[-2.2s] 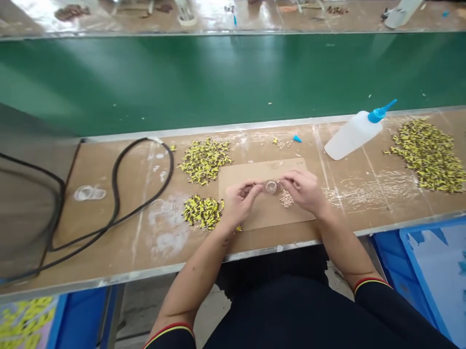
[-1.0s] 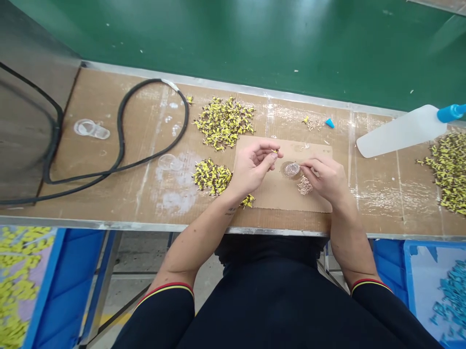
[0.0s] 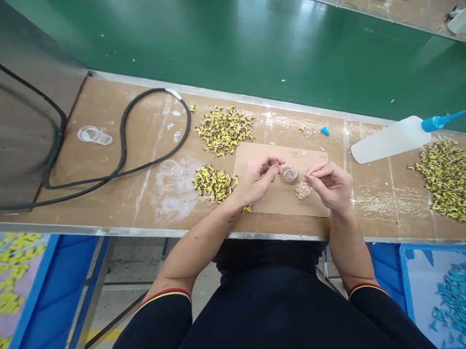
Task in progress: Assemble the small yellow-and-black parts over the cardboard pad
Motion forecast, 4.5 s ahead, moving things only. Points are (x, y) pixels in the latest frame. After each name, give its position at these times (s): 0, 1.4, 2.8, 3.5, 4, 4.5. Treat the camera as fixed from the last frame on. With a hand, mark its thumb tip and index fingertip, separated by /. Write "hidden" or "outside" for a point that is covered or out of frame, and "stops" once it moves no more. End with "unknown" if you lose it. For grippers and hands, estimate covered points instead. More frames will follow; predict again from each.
small yellow-and-black part: (280, 166) (281, 167) (281, 167) (282, 167) (297, 178) (293, 178)
tiny beige peg: (305, 175) (303, 169) (296, 171) (299, 171) (304, 177) (297, 176)
left hand: (283, 168)/(283, 166) (284, 168)/(284, 167) (283, 169)/(285, 167) (284, 168)/(282, 166) (300, 184)/(296, 180) (298, 181)/(290, 174)
right hand: (307, 178)/(311, 180) (303, 171)/(303, 172) (298, 173)/(296, 175) (301, 171)/(299, 173) (305, 177)/(304, 179) (299, 180)/(296, 182)

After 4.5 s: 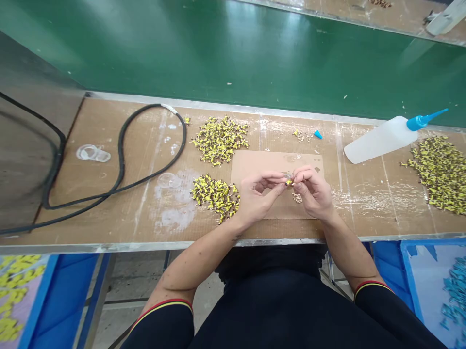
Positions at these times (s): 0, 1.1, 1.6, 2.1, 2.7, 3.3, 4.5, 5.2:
small yellow-and-black part: (288, 182) (289, 187) (290, 187) (289, 189) (289, 192) (292, 194) hidden hidden
left hand: (293, 186)/(285, 179) (289, 192)/(284, 188) (290, 193)/(281, 184) (285, 195)/(283, 191) (285, 198)/(290, 198) (289, 199)/(286, 198) (204, 143)/(204, 142) (236, 179)/(236, 173)
right hand: (294, 184)/(292, 186) (292, 188)/(291, 190) (293, 188)/(291, 191) (292, 188)/(291, 192) (294, 194)/(291, 198) (295, 198)/(294, 198) (307, 176)/(304, 178) (309, 177)/(308, 179)

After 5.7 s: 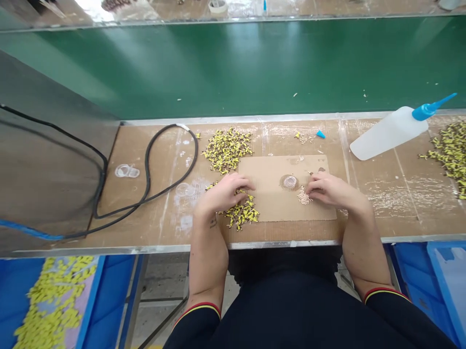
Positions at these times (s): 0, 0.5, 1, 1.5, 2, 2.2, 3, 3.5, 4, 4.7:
small yellow-and-black part: hidden hidden (257, 178) (282, 189) (295, 197) (294, 197) (283, 196) (289, 194) (280, 183) (274, 173)
tiny beige peg: hidden hidden hidden (309, 191) (296, 196) (295, 197) (292, 194) (291, 193) (297, 177) (297, 176)
left hand: (247, 194)/(253, 193) (251, 191)/(256, 189) (252, 179)/(255, 180) (278, 190)/(285, 194) (296, 199)/(296, 204) (296, 200)/(296, 204) (292, 199)/(289, 199) (290, 195)/(290, 199) (277, 181)/(281, 183) (272, 173)/(274, 172)
right hand: (309, 194)/(308, 198) (310, 192)/(309, 197) (319, 191)/(323, 194) (310, 194)/(314, 199) (297, 197)/(294, 202) (296, 197)/(293, 202) (293, 198)/(291, 202) (291, 194)/(289, 195) (299, 177)/(298, 181) (298, 176)/(297, 179)

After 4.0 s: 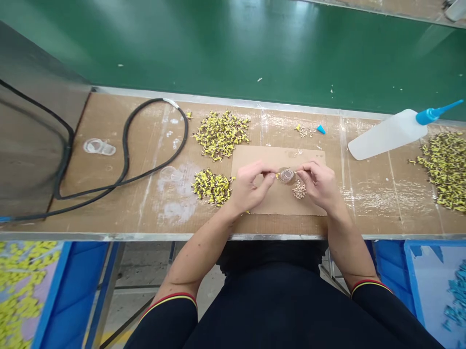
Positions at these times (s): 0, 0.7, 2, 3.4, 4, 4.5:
small yellow-and-black part: (277, 175) (272, 165) (284, 179) (290, 184) stops
tiny beige peg: (294, 172) (293, 170) (295, 179) (292, 184) hidden hidden
left hand: (275, 173)/(278, 176) (270, 165)/(272, 164) (284, 179)/(288, 177) (289, 188)/(290, 189) (287, 189)/(288, 172) (287, 191)/(286, 168)
right hand: (297, 171)/(295, 176) (295, 170)/(293, 174) (296, 179)/(294, 181) (292, 185)/(293, 189) stops

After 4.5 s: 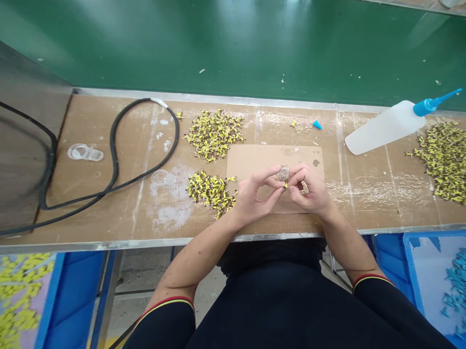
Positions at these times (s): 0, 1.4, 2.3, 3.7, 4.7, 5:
left hand: (285, 190)/(282, 167) (285, 191)/(283, 170) (283, 189)/(282, 173) (286, 193)/(284, 179) (284, 189)/(287, 191) (282, 190)/(286, 190)

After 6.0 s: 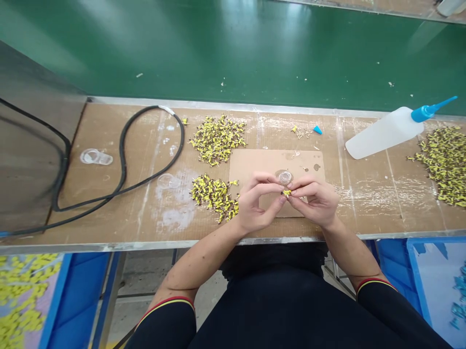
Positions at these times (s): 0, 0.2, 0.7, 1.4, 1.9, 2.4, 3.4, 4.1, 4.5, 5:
small yellow-and-black part: hidden hidden hidden hidden hidden (259, 172) (280, 183) (292, 198) (288, 193) (287, 186)
tiny beige peg: hidden hidden hidden hidden hidden hidden (300, 189) (294, 191) (290, 193) (292, 185)
left hand: (286, 197)/(285, 191) (283, 193)/(285, 193) (281, 195)/(284, 196) (208, 150)/(206, 142) (231, 184)/(241, 183) (256, 174)/(257, 179) (284, 189)/(287, 180) (293, 198)/(294, 202) (289, 193)/(290, 198) (286, 185)/(289, 189)
right hand: (286, 198)/(290, 199) (286, 196)/(289, 200) (286, 197)/(285, 198) (300, 185)/(300, 184) (302, 190)/(300, 192) (311, 184)/(310, 189) (299, 188)/(296, 189) (289, 204)/(292, 204) (289, 194)/(288, 196) (294, 184)/(295, 189)

